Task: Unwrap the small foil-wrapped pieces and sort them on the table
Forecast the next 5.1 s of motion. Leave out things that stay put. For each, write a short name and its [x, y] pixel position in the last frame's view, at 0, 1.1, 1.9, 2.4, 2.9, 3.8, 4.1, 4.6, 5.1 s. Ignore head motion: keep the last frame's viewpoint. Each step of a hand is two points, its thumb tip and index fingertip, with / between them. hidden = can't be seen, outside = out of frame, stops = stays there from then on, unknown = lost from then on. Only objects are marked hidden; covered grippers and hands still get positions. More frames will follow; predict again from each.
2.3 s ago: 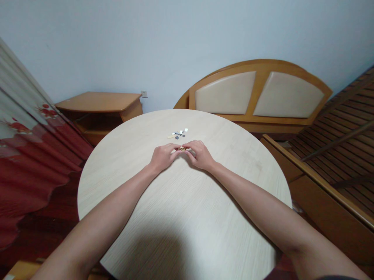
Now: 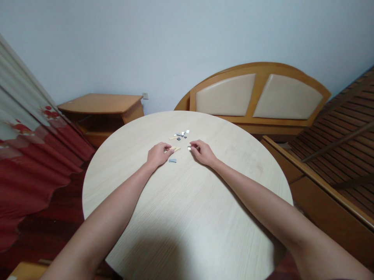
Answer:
small dark grey piece: [185, 137] [205, 147] [195, 147] [187, 152] stops
left hand: [173, 150]/[171, 149] [172, 145]/[171, 149] [179, 150]/[180, 153] [183, 154]/[185, 154] stops
right hand: [192, 147]/[189, 144] [208, 149]/[204, 148] [195, 150]/[192, 148] [188, 154]/[185, 153] stops

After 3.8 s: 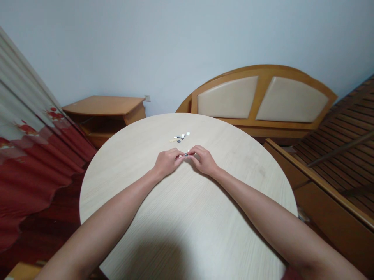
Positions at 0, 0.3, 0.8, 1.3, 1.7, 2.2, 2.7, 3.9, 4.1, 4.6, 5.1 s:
small dark grey piece: [186, 154] [186, 154] [186, 154] [186, 154] [186, 154] [186, 154] [186, 156] [189, 155] [195, 155] [193, 159] [194, 162]
left hand: [184, 157]/[185, 157] [183, 157]/[184, 157] [183, 157]/[184, 156] [183, 156]/[184, 157] [183, 156]/[184, 156] [183, 157]/[186, 156] [182, 157]/[185, 156] [184, 159]/[186, 155] [180, 155]/[182, 152] [171, 148]/[173, 147] [171, 148]/[173, 148]
right hand: [188, 156]/[187, 157] [187, 156]/[187, 157] [188, 156]/[187, 157] [187, 156]/[187, 157] [188, 155]/[187, 157] [189, 155]/[184, 156] [186, 157]/[186, 158] [192, 156]/[190, 156] [197, 154]/[196, 155] [196, 159]/[193, 159] [197, 162]/[193, 163]

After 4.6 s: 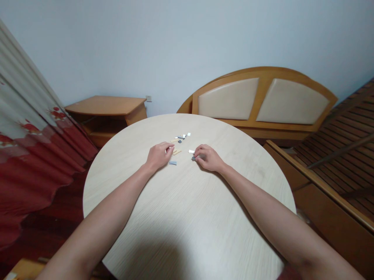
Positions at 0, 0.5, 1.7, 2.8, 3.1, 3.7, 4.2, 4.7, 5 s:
dark grey square piece: [179, 142] [179, 142] [179, 142] [194, 142] [204, 148] [201, 148] [200, 145] [186, 153] [186, 153]
left hand: [172, 148]/[175, 147] [172, 148]/[174, 148] [175, 154]/[172, 149] [174, 153]/[172, 151] [174, 152]/[171, 151] [174, 152]/[171, 150] [172, 148]/[172, 148] [183, 155]/[184, 154] [184, 156]/[184, 156]
right hand: [196, 159]/[194, 159] [197, 162]/[194, 162] [195, 154]/[190, 155] [195, 141]/[192, 143] [207, 149]/[202, 146] [202, 150]/[199, 148] [199, 147]/[196, 145] [188, 155]/[183, 153] [187, 155]/[184, 151]

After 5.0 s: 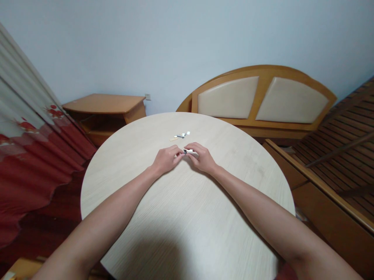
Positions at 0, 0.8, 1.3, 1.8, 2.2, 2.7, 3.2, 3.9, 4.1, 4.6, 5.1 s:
dark grey square piece: [185, 152] [186, 152] [185, 153] [186, 151] [185, 151] [186, 152] [186, 152] [188, 151] [193, 157] [194, 159] [196, 161]
left hand: [183, 155]/[183, 155] [183, 155]/[183, 156] [182, 154]/[183, 154] [184, 154]/[184, 153] [183, 154]/[183, 153] [183, 154]/[183, 153] [183, 154]/[183, 154] [184, 154]/[184, 153] [181, 151]/[179, 157] [176, 147]/[177, 153] [175, 147]/[176, 154]
right hand: [187, 154]/[183, 150] [187, 154]/[182, 152] [187, 154]/[182, 153] [187, 154]/[183, 152] [187, 153]/[183, 152] [187, 153]/[184, 152] [187, 153]/[184, 152] [189, 155]/[186, 153] [196, 159]/[193, 158] [195, 163]/[194, 162] [195, 165]/[192, 162]

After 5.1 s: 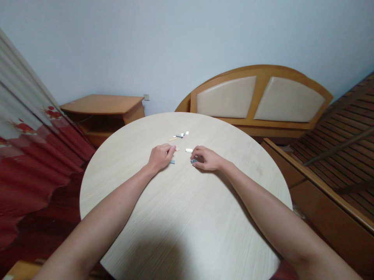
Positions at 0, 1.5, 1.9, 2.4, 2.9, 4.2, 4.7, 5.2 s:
white square piece: [187, 133] [202, 143] [183, 152] [184, 151] [183, 150] stops
left hand: [174, 147]/[175, 153] [172, 146]/[172, 154] [182, 154]/[183, 154] [181, 153]/[182, 154] [182, 153]/[182, 151] [181, 153]/[182, 150] [179, 152]/[179, 151] [179, 153]/[178, 150]
right hand: [194, 164]/[191, 161] [202, 144]/[199, 144] [184, 153]/[182, 154] [185, 151]/[183, 152] [185, 151]/[182, 151] [185, 153]/[182, 150] [188, 151]/[186, 154] [194, 148]/[192, 150]

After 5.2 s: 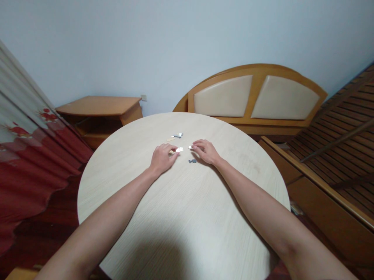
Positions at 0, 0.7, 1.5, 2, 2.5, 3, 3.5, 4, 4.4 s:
white square piece: [179, 149] [181, 150] [192, 145] [192, 147] [192, 147] [192, 147] hidden hidden hidden
small light grey piece: hidden hidden hidden hidden hidden [205, 146] [183, 151] stops
left hand: [178, 153]/[177, 150] [180, 151]/[179, 154] [174, 147]/[177, 149] [172, 147]/[176, 148] [170, 146]/[173, 147] [170, 146]/[173, 147] [181, 155]/[181, 155] stops
right hand: [193, 147]/[191, 149] [184, 152]/[182, 150] [194, 147]/[193, 146] [195, 142]/[191, 140] [187, 136]/[181, 136] [206, 146]/[203, 144] [184, 153]/[180, 149] [185, 153]/[182, 153] [185, 152]/[183, 154]

